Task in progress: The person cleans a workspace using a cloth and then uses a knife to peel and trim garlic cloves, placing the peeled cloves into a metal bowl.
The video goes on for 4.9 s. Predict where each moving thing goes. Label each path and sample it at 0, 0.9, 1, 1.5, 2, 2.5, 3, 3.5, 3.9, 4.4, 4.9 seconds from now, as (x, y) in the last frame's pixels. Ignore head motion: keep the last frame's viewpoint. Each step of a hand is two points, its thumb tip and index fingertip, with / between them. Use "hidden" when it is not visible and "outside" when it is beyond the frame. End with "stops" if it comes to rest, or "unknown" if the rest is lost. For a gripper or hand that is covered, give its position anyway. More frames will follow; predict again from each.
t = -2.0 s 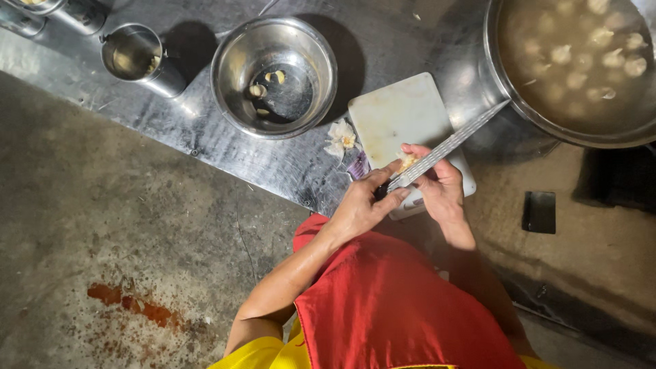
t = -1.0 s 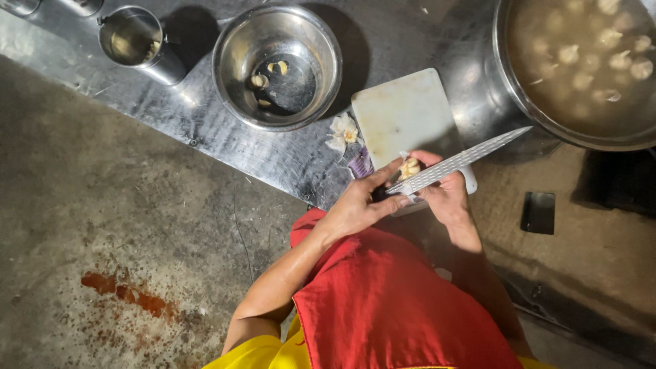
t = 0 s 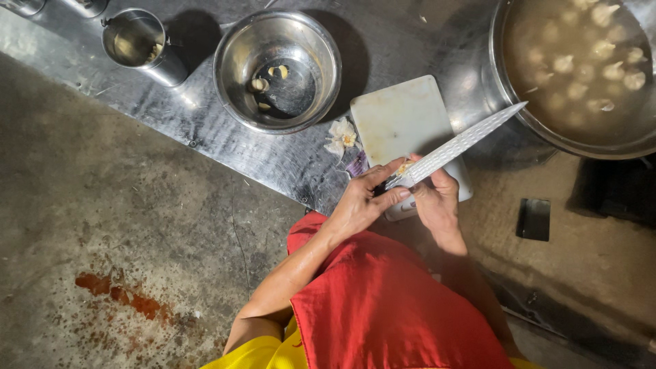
long kitchen knife: (436, 159) (391, 166) (383, 163) (428, 170) (403, 163) (356, 147) (421, 158) (360, 157) (332, 165) (347, 175) (354, 177)
garlic bulb: (405, 168) (404, 166) (404, 167) (399, 173) (401, 181) (403, 163) (407, 157) (410, 161) (415, 160) (307, 90) (292, 78)
left hand: (407, 194)/(401, 158) (382, 161)/(393, 169) (375, 158)/(387, 165) (396, 196)/(395, 168) (389, 183)/(394, 167) (355, 159)/(352, 143) (394, 188)/(396, 164) (355, 155)/(361, 142) (339, 158)/(338, 145) (347, 181)/(348, 171) (352, 186)/(360, 180)
right hand: (407, 184)/(413, 158) (406, 175)/(409, 151) (409, 172)/(411, 150) (405, 183)/(402, 160) (402, 186)/(398, 165) (407, 176)/(408, 148) (407, 174)/(412, 146) (416, 169)/(416, 151) (408, 162)/(412, 147) (310, 99)/(314, 63) (523, 104)/(532, 92)

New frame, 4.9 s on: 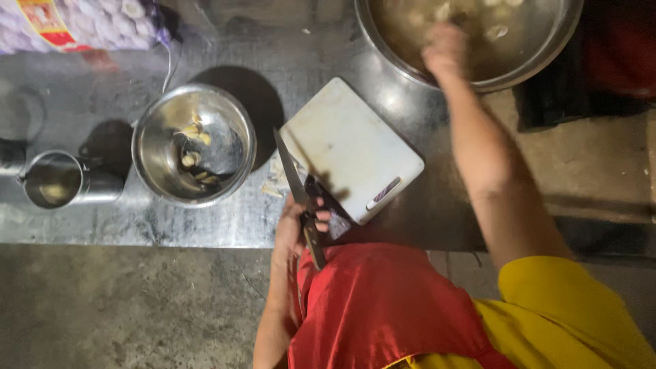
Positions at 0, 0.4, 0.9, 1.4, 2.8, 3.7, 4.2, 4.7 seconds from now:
long kitchen knife: (299, 195) (303, 192) (320, 190) (297, 187) (336, 181) (343, 163) (342, 172) (336, 170)
garlic bulb: hidden hidden (440, 51) (360, 139) (341, 172) (344, 168) (342, 171) (343, 165)
left hand: (300, 206)/(307, 194) (304, 205)/(307, 190) (314, 222)/(317, 200) (303, 209)/(302, 198) (324, 221)/(322, 216) (336, 185)/(334, 179) (334, 201)/(331, 196) (312, 227)/(304, 224)
right hand: (426, 45)/(429, 30) (451, 74)/(452, 73) (439, 46)/(453, 36) (366, 145)/(358, 121) (343, 177)/(342, 164) (349, 176)/(348, 163) (345, 179)/(348, 165) (348, 170)/(344, 154)

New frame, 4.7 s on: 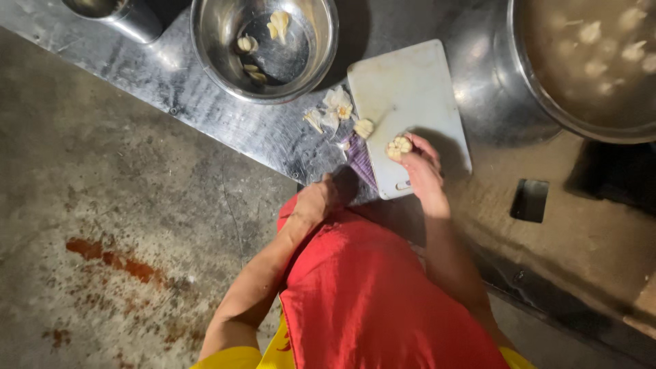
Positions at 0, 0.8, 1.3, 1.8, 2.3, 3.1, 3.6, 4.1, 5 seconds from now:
long kitchen knife: (394, 150) (406, 146) (375, 145) (407, 143) (389, 146) (384, 145) (381, 149) (376, 138) (392, 151)
garlic bulb: (399, 148) (392, 147) (392, 154) (394, 145) (396, 154) (399, 152) (396, 152) (393, 147) (408, 163)
left hand: (333, 190)/(327, 182) (387, 181)/(378, 142) (371, 156)/(371, 134) (387, 176)/(383, 141) (377, 163)/(379, 139) (375, 157)/(379, 137) (375, 154)/(387, 143) (364, 143)/(379, 144) (383, 164)/(389, 144)
right hand: (402, 156)/(406, 137) (397, 160)/(398, 138) (394, 160)/(396, 138) (400, 154)/(401, 133) (397, 156)/(396, 134) (402, 155)/(401, 136) (403, 157)/(402, 139) (386, 154)/(390, 133) (403, 154)/(402, 143)

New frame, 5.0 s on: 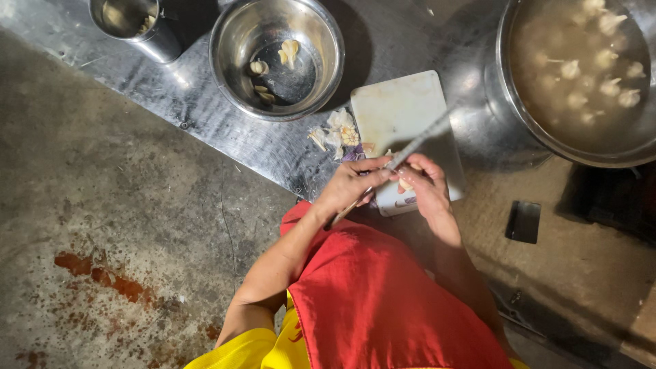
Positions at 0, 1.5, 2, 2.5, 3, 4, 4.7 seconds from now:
long kitchen knife: (394, 164) (348, 153) (340, 143) (357, 160) (359, 141) (362, 143) (335, 147)
garlic bulb: (406, 178) (381, 151) (367, 122) (373, 137) (374, 145) (378, 149) (356, 112)
left hand: (386, 174)/(390, 159) (347, 151)/(354, 155) (339, 146)/(347, 143) (353, 160)/(357, 154) (352, 147)/(366, 134) (351, 149)/(364, 153) (334, 147)/(343, 141)
right hand: (401, 170)/(400, 161) (374, 152)/(371, 137) (376, 104)/(358, 102) (375, 127)/(366, 121) (379, 142)/(381, 130) (374, 154)/(374, 142) (370, 115)/(356, 92)

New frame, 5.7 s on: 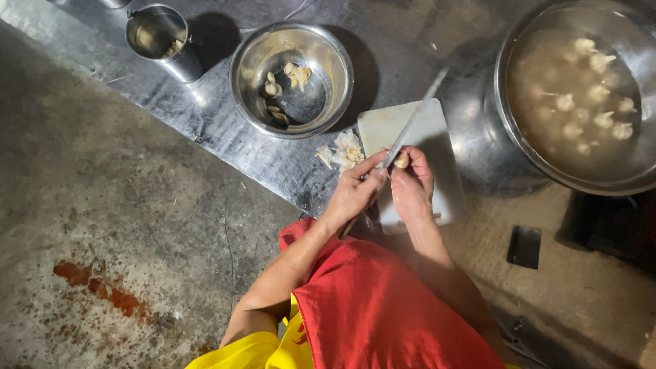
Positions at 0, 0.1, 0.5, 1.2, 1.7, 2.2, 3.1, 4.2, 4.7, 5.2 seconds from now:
long kitchen knife: (391, 156) (384, 159) (383, 164) (372, 160) (374, 163) (390, 171) (382, 163) (377, 172) (416, 170) (408, 167)
garlic bulb: (401, 160) (399, 160) (391, 172) (388, 176) (391, 183) (400, 170) (393, 172) (401, 173) (393, 173) (404, 177)
left hand: (382, 173)/(387, 154) (377, 171)/(385, 156) (375, 171)/(387, 159) (364, 161)/(373, 171) (367, 167)/(380, 162) (382, 183)/(386, 168) (372, 167)/(385, 164) (381, 172)/(384, 159) (397, 194)/(393, 165) (395, 186)/(394, 165)
right hand: (394, 171)/(403, 149) (396, 168)/(404, 148) (395, 162)/(390, 155) (392, 172)/(388, 153) (392, 166)/(387, 163) (402, 173)/(401, 160) (398, 181)/(397, 161) (403, 180)/(408, 164) stops

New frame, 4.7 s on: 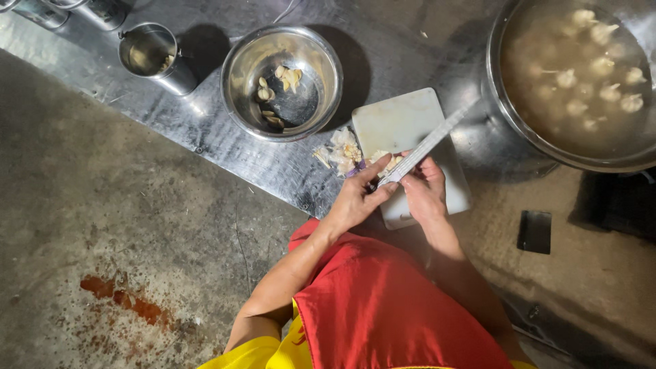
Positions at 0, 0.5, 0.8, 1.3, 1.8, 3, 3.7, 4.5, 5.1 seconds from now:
long kitchen knife: (410, 161) (402, 157) (376, 162) (344, 145) (349, 168) (387, 192) (345, 160) (388, 185) (392, 182)
garlic bulb: (392, 164) (403, 168) (395, 166) (403, 165) (311, 101) (274, 84) stops
garlic bulb: hidden hidden hidden hidden hidden (539, 100) (397, 173) stops
left hand: (392, 187)/(387, 157) (390, 179)/(388, 157) (368, 165)/(380, 170) (341, 148)/(353, 152) (347, 168)/(351, 158) (384, 205)/(386, 195) (343, 184)/(343, 182) (360, 219)/(360, 211) (370, 208)/(369, 201)
right hand: (401, 173)/(405, 155) (397, 172)/(402, 157) (397, 174)/(400, 159) (401, 174)/(405, 160) (315, 108)/(320, 78) (530, 113)/(549, 89) (390, 185)/(397, 162) (395, 181)/(403, 169) (397, 183)/(403, 171)

